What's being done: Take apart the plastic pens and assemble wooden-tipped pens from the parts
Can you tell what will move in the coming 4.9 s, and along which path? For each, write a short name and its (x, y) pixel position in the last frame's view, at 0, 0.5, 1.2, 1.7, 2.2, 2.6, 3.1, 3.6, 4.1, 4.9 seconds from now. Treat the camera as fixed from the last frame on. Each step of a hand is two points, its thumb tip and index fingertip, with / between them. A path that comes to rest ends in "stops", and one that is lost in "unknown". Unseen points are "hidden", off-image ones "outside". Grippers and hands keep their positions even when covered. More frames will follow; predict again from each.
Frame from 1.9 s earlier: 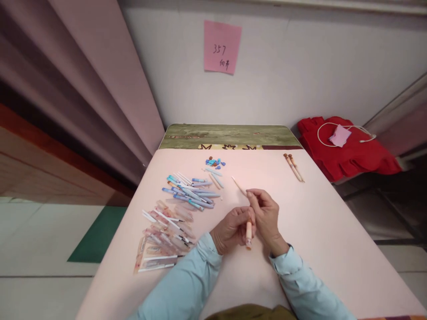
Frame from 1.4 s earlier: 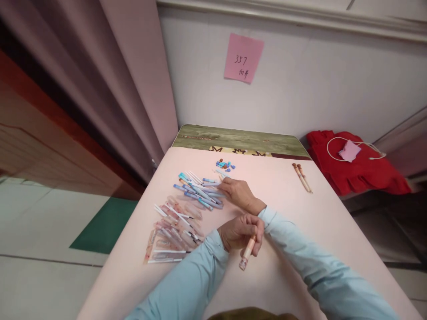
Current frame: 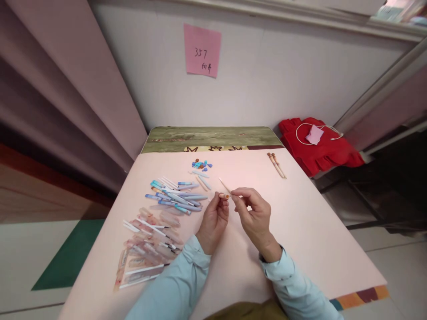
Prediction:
peach patterned pen barrel: (223, 196) (223, 196) (230, 216) (233, 231) (224, 205) (223, 197) (223, 197) (223, 198) (224, 198) (228, 200)
cream pen tip section with refill: (225, 187) (225, 187) (225, 187) (225, 187) (225, 187) (225, 187) (225, 187) (225, 187) (226, 187) (253, 212)
left hand: (218, 195)/(220, 195) (217, 195)/(220, 195) (230, 201)/(232, 208) (232, 209)/(236, 217) (221, 197)/(223, 200) (218, 196)/(220, 195) (219, 195)/(221, 195) (218, 195)/(220, 195) (219, 195)/(220, 197) (224, 195)/(225, 199)
right hand: (235, 197)/(233, 194) (234, 200)/(228, 197) (236, 194)/(233, 192) (210, 204)/(208, 202) (234, 189)/(233, 190) (231, 201)/(227, 196) (231, 202)/(226, 194) (231, 201)/(227, 194) (231, 192)/(232, 192) (269, 223)/(262, 215)

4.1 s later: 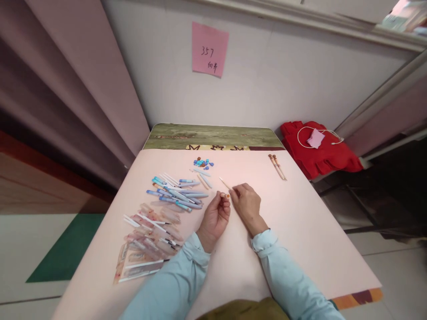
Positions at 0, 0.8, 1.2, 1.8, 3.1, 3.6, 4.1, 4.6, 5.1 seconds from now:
peach patterned pen barrel: (225, 196) (229, 199) (232, 201) (226, 195) (226, 195) (228, 195) (230, 193) (229, 193) (235, 200)
cream pen tip section with refill: (227, 186) (254, 211) (251, 209) (247, 206) (240, 210) (240, 216) (238, 209) (237, 209) (240, 222)
left hand: (220, 194)/(221, 195) (225, 194)/(226, 198) (226, 194)/(228, 198) (228, 197)/(225, 197) (232, 199)/(229, 196) (232, 199)/(232, 195) (233, 197)/(234, 201) (235, 200)/(238, 204) (237, 202)/(240, 198)
right hand: (232, 191)/(233, 192) (270, 222)/(264, 214) (265, 218)/(260, 213) (251, 210)/(250, 208) (245, 210)/(242, 219) (241, 208)/(234, 221) (235, 213)/(237, 215) (237, 211)/(232, 216) (248, 190)/(245, 190)

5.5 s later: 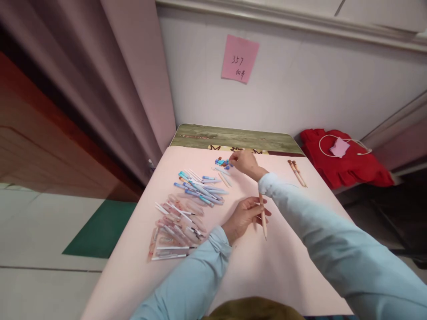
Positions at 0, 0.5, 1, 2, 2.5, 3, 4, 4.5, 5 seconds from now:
peach patterned pen barrel: (262, 204) (261, 211) (262, 195) (272, 194) (273, 196) (273, 196) (254, 194) (254, 193) (289, 171)
cream pen tip section with refill: (265, 228) (260, 223) (262, 209) (283, 207) (285, 208) (288, 214) (276, 207) (275, 203) (316, 181)
small brown pen topper: hidden hidden (249, 158) (276, 182) (275, 185) (274, 183) (247, 185) (246, 183) (283, 161)
left hand: (266, 207)/(267, 204) (266, 209)/(265, 205) (260, 198)/(263, 198) (265, 198)/(266, 200) (265, 199)/(267, 203) (265, 199)/(267, 203) (244, 190)/(246, 180) (240, 188)/(245, 180) (241, 187)/(241, 181)
right hand: (233, 161)/(231, 162) (225, 166)/(224, 165) (248, 158)/(250, 158) (274, 182)/(271, 181) (274, 184)/(268, 185) (274, 182)/(267, 182) (257, 216)/(254, 215) (257, 214)/(256, 210) (289, 192)/(287, 193)

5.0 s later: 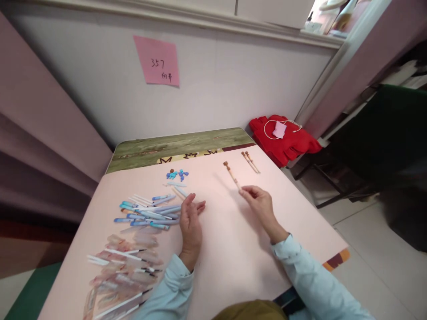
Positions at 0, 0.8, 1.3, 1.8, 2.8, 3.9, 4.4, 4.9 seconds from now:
peach patterned pen barrel: (231, 173) (242, 161) (245, 164) stops
cream pen tip section with refill: (238, 186) (247, 168) (252, 173) stops
small brown pen topper: (225, 164) (239, 156) stops
thin peach pen tube: (178, 194) (178, 194) (178, 194) (178, 194) (175, 198) (198, 223) stops
left hand: (191, 204)/(193, 195) (198, 204)/(203, 200) (199, 208)/(204, 205) (199, 219)/(204, 214) (115, 218)/(111, 222) unknown
right hand: (240, 191)/(240, 191) (250, 170)/(251, 169) (250, 171)/(253, 171) (196, 184)/(199, 186) (183, 200)/(186, 200) (207, 223)/(209, 225) (207, 223)/(209, 225) (204, 224)/(206, 221)

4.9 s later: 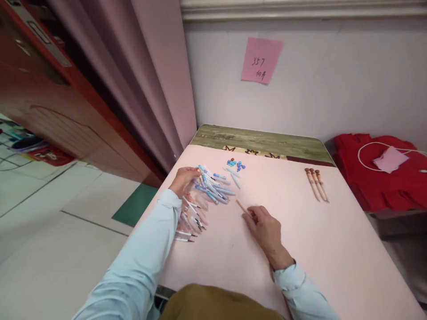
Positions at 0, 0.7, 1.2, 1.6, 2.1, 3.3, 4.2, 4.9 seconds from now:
thin peach pen tube: (243, 208) (258, 189) (268, 177) stops
peach patterned pen barrel: hidden (243, 203) (258, 220) (256, 227) (255, 229) (245, 208) (246, 209) (247, 214)
right hand: (248, 213)/(249, 211) (248, 215)/(248, 203) (271, 221)/(270, 218) (233, 166)/(231, 167) (217, 161)/(216, 162) (262, 217)/(262, 214) (260, 215)/(258, 209) (225, 168)/(226, 168)

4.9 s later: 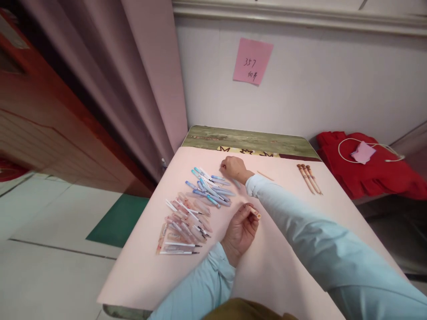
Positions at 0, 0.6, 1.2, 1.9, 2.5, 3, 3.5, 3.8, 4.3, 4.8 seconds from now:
peach patterned pen barrel: (256, 214) (251, 209) (253, 207) (256, 210) (257, 211) (257, 211) (257, 213) (258, 219) (256, 220) (260, 225)
left hand: (251, 208)/(250, 207) (246, 204)/(249, 203) (247, 204)/(250, 203) (250, 204)/(251, 205) (251, 205)/(252, 206) (251, 205)/(252, 206) (252, 205)/(253, 208) (254, 209)/(256, 212) (251, 211)/(253, 212) (254, 214)/(257, 215)
right hand: (223, 169)/(223, 169) (247, 172)/(246, 175) (271, 217)/(269, 216) (269, 216)/(266, 217) (271, 218)/(268, 219) (270, 219)/(268, 219) (270, 208)/(270, 211) (248, 190)/(248, 190) (232, 194)/(230, 191) (236, 194)/(236, 190)

